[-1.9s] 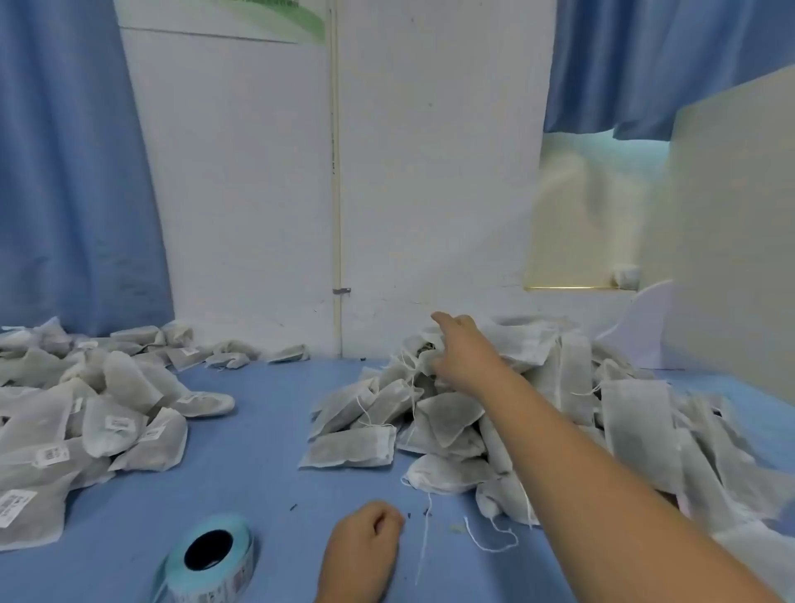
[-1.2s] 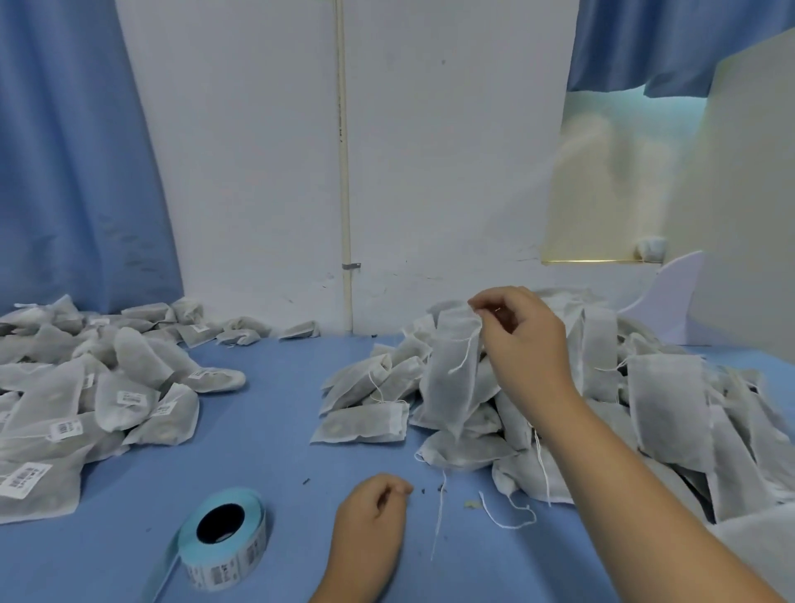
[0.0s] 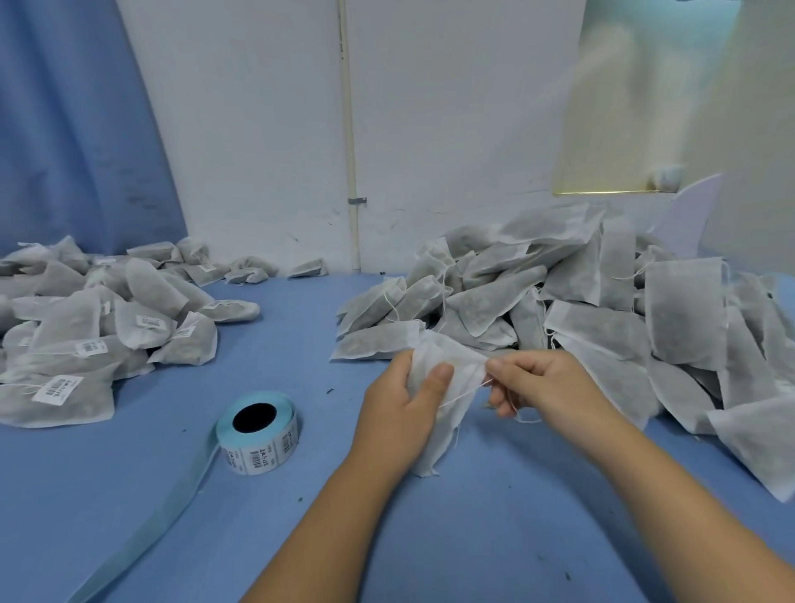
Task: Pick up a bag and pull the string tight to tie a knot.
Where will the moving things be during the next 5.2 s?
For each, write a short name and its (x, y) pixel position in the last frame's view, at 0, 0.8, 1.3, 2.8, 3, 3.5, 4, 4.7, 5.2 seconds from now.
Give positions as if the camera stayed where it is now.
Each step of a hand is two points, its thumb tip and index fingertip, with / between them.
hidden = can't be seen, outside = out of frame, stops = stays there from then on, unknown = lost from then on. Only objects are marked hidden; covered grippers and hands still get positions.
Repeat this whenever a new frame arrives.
white drawstring bag: (442, 400) (448, 393) (445, 406) (472, 432) (443, 412) (441, 403) (410, 429) (459, 421) (452, 420)
left hand: (447, 364)/(439, 379) (490, 430)/(470, 360) (471, 423)/(454, 403) (480, 294)/(504, 309) (453, 295)/(478, 284) (462, 304)/(483, 288) (496, 340)/(496, 359) (470, 304)/(478, 322) (481, 309)/(477, 336)
right hand: (486, 363)/(480, 383) (510, 374)/(531, 384) (553, 302)/(579, 312) (488, 284)/(502, 301) (469, 303)/(477, 317) (491, 321)/(501, 333) (492, 316)/(498, 328) (482, 301)/(481, 310) (478, 320)/(479, 329)

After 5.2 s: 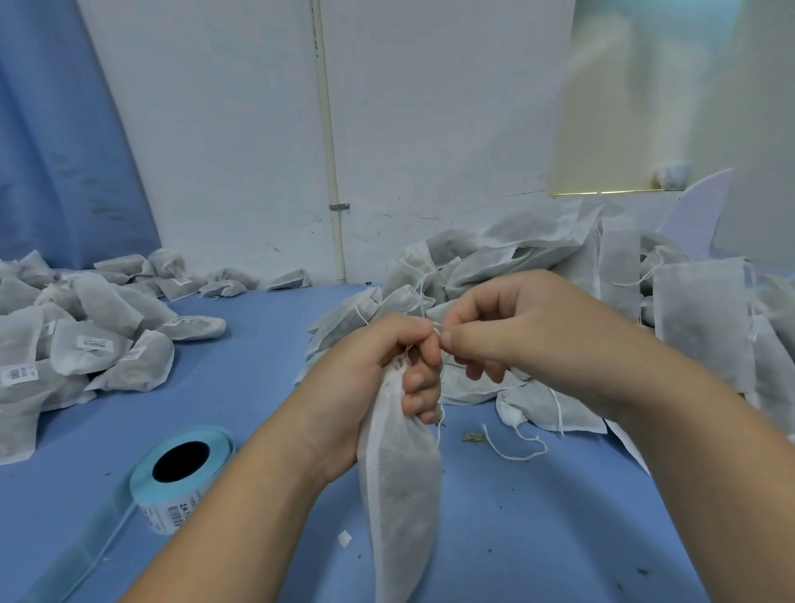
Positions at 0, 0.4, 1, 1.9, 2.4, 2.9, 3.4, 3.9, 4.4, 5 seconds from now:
white drawstring bag: (400, 479) (388, 478) (393, 470) (398, 461) (376, 465) (367, 466) (362, 473) (386, 474) (387, 474) (375, 470)
left hand: (440, 328)/(432, 365) (443, 333)/(447, 364) (461, 329)/(453, 351) (438, 305)/(438, 336) (450, 318)/(445, 357) (451, 337)/(446, 361) (457, 352)/(445, 370) (466, 351)/(457, 371) (454, 337)/(442, 363) (455, 347)/(445, 372)
right hand: (439, 341)/(440, 353) (459, 351)/(460, 366) (452, 347)/(466, 363) (431, 331)/(433, 325) (436, 337)/(435, 351) (445, 347)/(460, 358) (443, 344)/(470, 347) (445, 339)/(471, 334) (444, 323)/(440, 319) (443, 335)/(455, 353)

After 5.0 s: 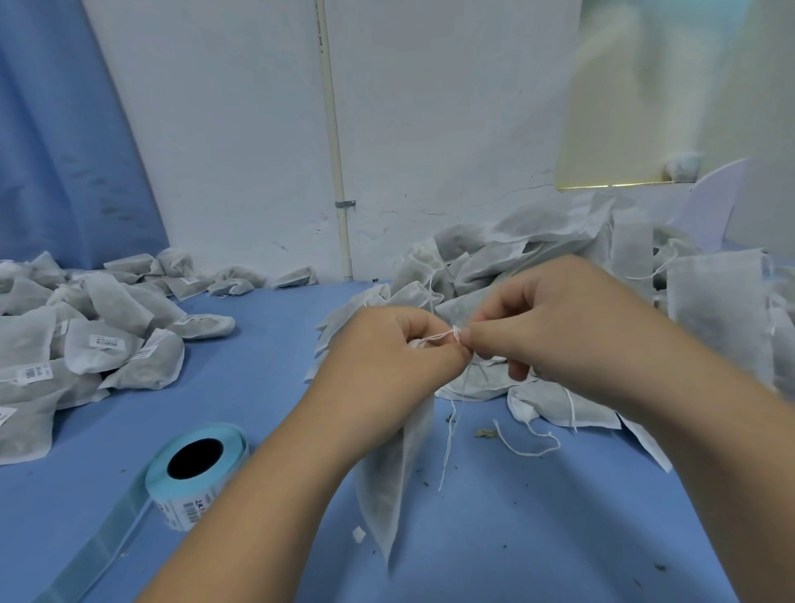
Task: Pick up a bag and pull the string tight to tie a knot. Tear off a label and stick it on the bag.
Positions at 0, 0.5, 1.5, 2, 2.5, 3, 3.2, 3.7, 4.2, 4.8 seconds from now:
white drawstring bag: (390, 466) (398, 466) (415, 441) (385, 483) (323, 525) (289, 556) (284, 562) (333, 444) (210, 443) outside
left hand: (469, 342)/(459, 368) (450, 324)/(452, 351) (413, 304)/(425, 324) (413, 340)/(411, 362) (287, 365)/(290, 379) (252, 365)/(262, 381) (237, 364)/(260, 379) (244, 342)/(332, 359) (220, 436)/(243, 439) outside
right hand: (457, 331)/(469, 349) (488, 325)/(499, 340) (420, 386)/(466, 385) (408, 368)/(428, 322) (355, 429)/(360, 438) (327, 528)/(309, 518) (322, 531)/(326, 532) (350, 477)/(346, 457) (207, 461)/(239, 449) outside

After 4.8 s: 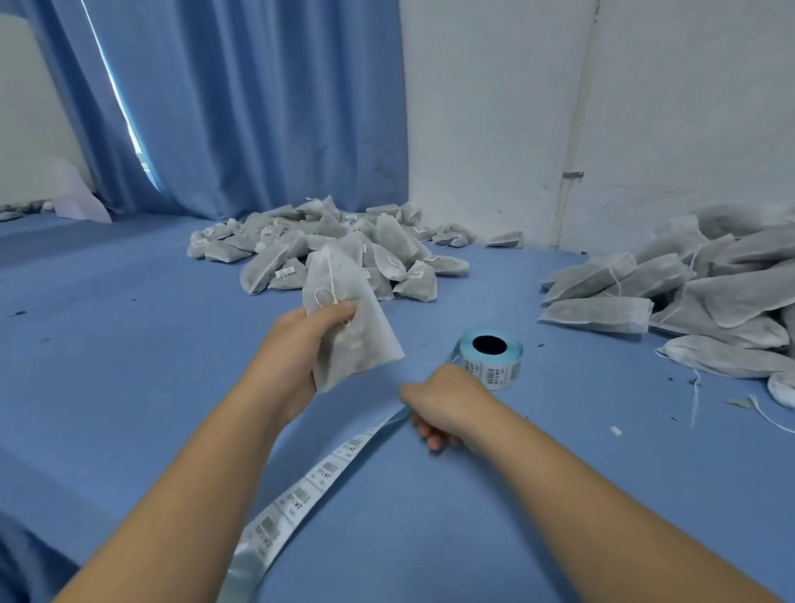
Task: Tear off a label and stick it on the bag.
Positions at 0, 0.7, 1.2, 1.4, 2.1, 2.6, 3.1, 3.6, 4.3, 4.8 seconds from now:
white drawstring bag: (348, 318) (412, 350) (432, 332) (426, 335) (390, 359) (411, 401) (405, 413) (412, 409) (424, 413) (421, 406)
blue roll of barcode labels: (489, 358) (492, 342) (502, 307) stops
white barcode label: (266, 533) (303, 543) (391, 466) (391, 462) (424, 451) (450, 415) (457, 397) (453, 395) (465, 395) (460, 394)
left hand: (352, 309)/(361, 313) (417, 342)/(425, 349) (437, 318)/(444, 319) (429, 322)/(437, 323) (390, 342)/(362, 293) (426, 387)/(441, 399) (446, 414)/(433, 418) (456, 418)/(448, 416) (451, 433)/(463, 432) (446, 424)/(457, 421)
right hand: (409, 396)/(414, 425) (488, 361)/(493, 346) (513, 317)/(504, 304) (511, 318)/(508, 308) (467, 386)/(470, 368) (492, 358)/(488, 354) (504, 346)/(507, 341) (458, 410)/(454, 412) (449, 408)/(455, 421) (450, 409)/(448, 416)

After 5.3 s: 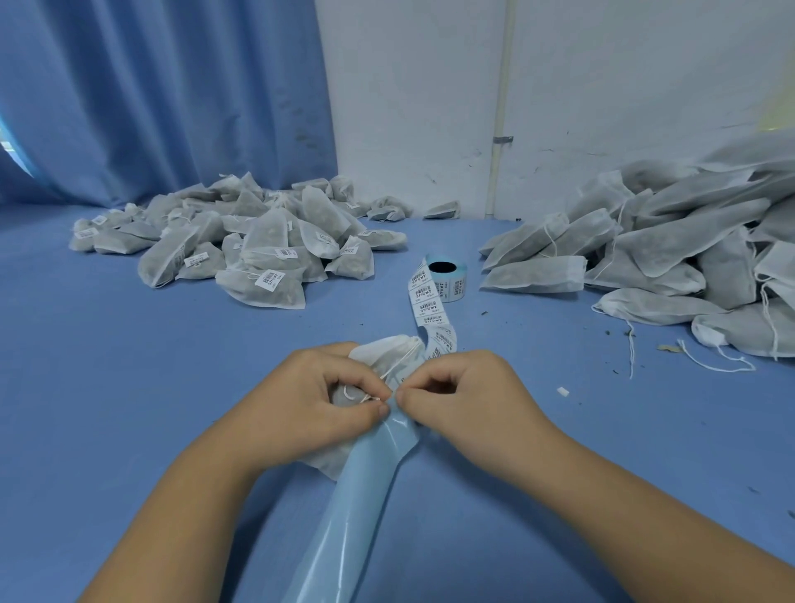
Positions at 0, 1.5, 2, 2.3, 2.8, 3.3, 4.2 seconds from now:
white drawstring bag: (355, 395) (570, 314) (597, 361) (603, 366) (590, 361) (588, 347) (595, 349)
white barcode label: (405, 379) (669, 314) (654, 324) (633, 330) (598, 340) (591, 328) (599, 339)
left hand: (382, 412)/(396, 409) (557, 307)/(603, 291) (604, 363)/(574, 264) (626, 371)/(595, 304) (605, 368)/(607, 314) (593, 339)/(591, 319) (600, 321)/(603, 334)
right hand: (402, 398)/(399, 414) (682, 309)/(674, 321) (671, 321)/(669, 333) (640, 329)/(642, 343) (615, 359)/(598, 360) (621, 328)/(605, 319) (627, 341)/(595, 334)

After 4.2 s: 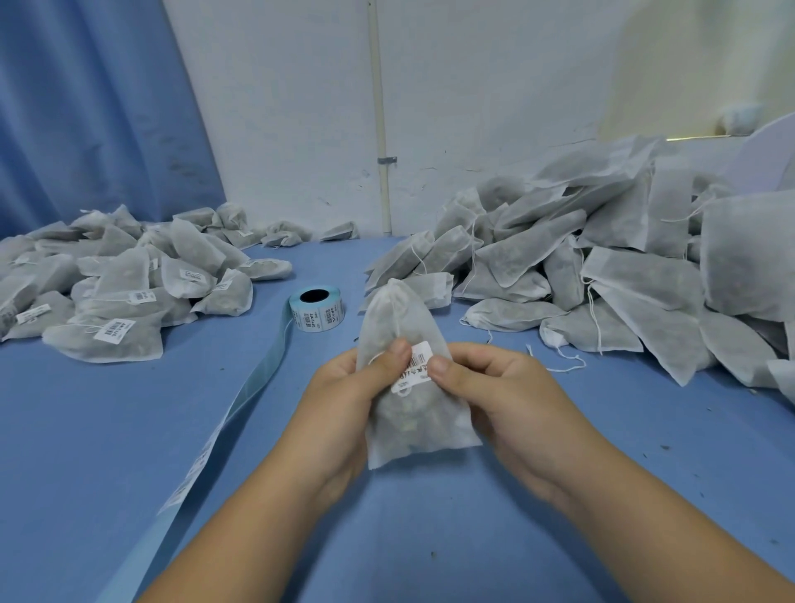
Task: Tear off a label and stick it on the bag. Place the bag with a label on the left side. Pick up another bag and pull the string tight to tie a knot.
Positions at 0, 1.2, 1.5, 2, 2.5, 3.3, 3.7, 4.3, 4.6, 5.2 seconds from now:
white drawstring bag: (410, 377) (346, 308) (248, 302) (167, 187) hidden hidden hidden hidden hidden hidden
white drawstring bag: (420, 290) (420, 290) (420, 290) (420, 290) (420, 290) (415, 290) (419, 292) (440, 349) (432, 351) (462, 363)
white barcode label: (414, 367) (352, 295) (253, 286) (175, 186) hidden hidden hidden hidden hidden hidden
left hand: (408, 350)/(428, 358) (327, 319)/(344, 332) (236, 333)/(245, 342) (190, 223)/(194, 228) (321, 263)/(323, 263) (414, 294)/(411, 282) (405, 298)/(417, 305) (412, 303)/(434, 311) (442, 291)/(435, 303) (499, 355)/(481, 329)
right hand: (429, 368)/(408, 362) (345, 327)/(341, 333) (251, 306)/(254, 320) (271, 293)/(267, 303) (370, 323)/(363, 331) (460, 318)/(452, 318) (495, 296)/(488, 294) (459, 301)/(467, 328) (493, 284)/(491, 309) (532, 247)/(548, 275)

